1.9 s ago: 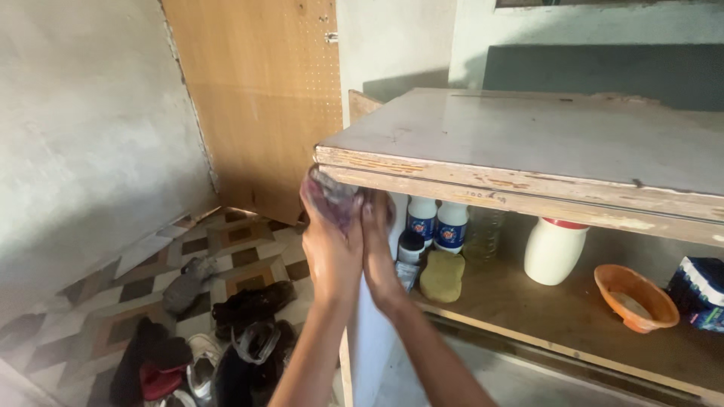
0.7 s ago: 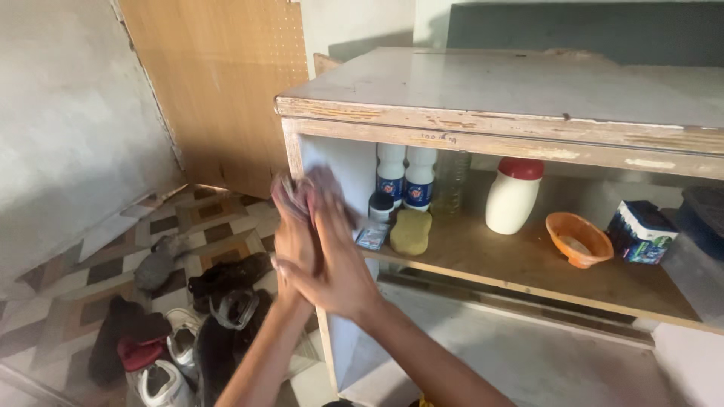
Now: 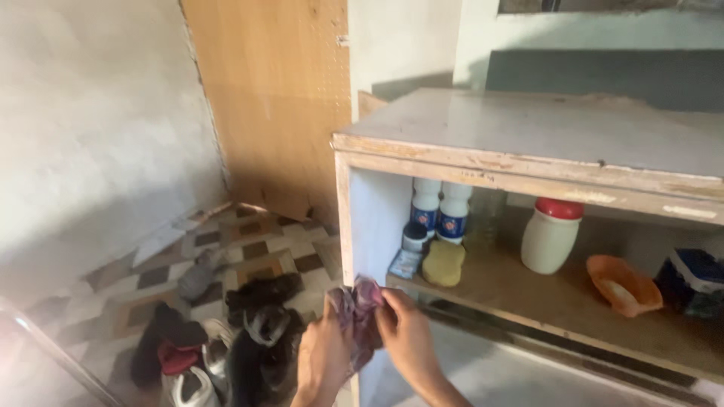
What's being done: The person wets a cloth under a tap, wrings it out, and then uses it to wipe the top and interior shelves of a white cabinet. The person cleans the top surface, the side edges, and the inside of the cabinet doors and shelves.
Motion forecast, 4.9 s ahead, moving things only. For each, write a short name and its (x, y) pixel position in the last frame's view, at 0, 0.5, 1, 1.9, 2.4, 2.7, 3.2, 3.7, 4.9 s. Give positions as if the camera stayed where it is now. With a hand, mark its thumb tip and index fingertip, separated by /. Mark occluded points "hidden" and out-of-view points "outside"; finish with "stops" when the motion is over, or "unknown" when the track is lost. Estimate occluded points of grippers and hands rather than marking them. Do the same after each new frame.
maroon plaid cloth: (359, 319) (383, 283) (376, 226) (400, 214) (424, 290) (372, 235) (381, 201) (382, 244) (361, 338)
left hand: (348, 314)/(331, 293) (352, 253)/(355, 271) (378, 139)/(367, 120) (374, 140)/(361, 124) (374, 141)/(359, 125) (372, 141)/(358, 125) (371, 137)/(359, 121) (366, 140)/(363, 130) (366, 280)/(346, 249)
right hand: (375, 304)/(382, 287) (403, 255)/(391, 250) (374, 161)/(371, 141) (371, 195)/(377, 164) (399, 244)/(408, 236) (390, 178)/(392, 171) (369, 199)/(394, 172) (378, 248)/(388, 223) (374, 303)/(383, 274)

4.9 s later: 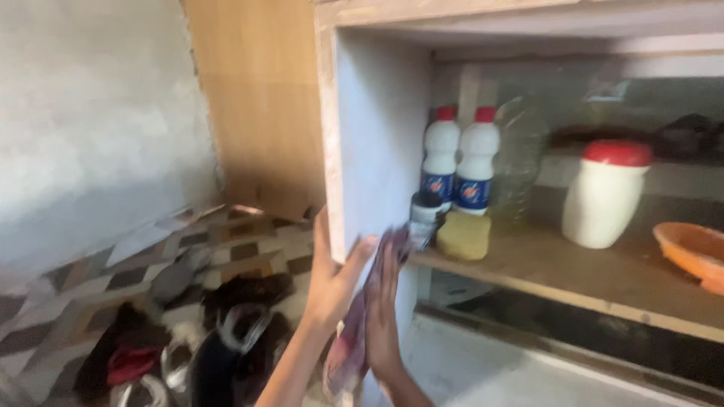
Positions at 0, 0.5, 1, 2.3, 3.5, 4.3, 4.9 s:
maroon plaid cloth: (358, 322) (388, 241) (382, 354) (402, 352) (502, 404) outside outside
left hand: (365, 233)/(340, 199) (362, 228)/(353, 208) (377, 268)/(344, 235) (364, 316)/(347, 298) (363, 325)/(343, 312) (407, 387)/(408, 368) (456, 375)/(425, 360)
right hand: (375, 273)/(389, 239) (369, 268)/(383, 234) (388, 337)/(397, 304) (417, 295)/(424, 284) (496, 350)/(492, 364) (562, 372)/(561, 364) outside

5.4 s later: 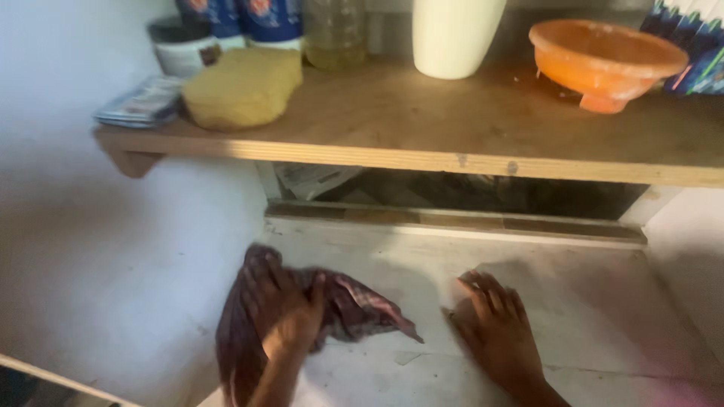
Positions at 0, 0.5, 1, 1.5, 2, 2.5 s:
maroon plaid cloth: (305, 311) (324, 291) (296, 277) (293, 274) (296, 284) (334, 287)
left hand: (323, 276)/(270, 254) (384, 263)/(354, 230) (299, 254)/(306, 242) (316, 278)/(306, 263) (322, 275)/(322, 256) (359, 250)/(318, 223)

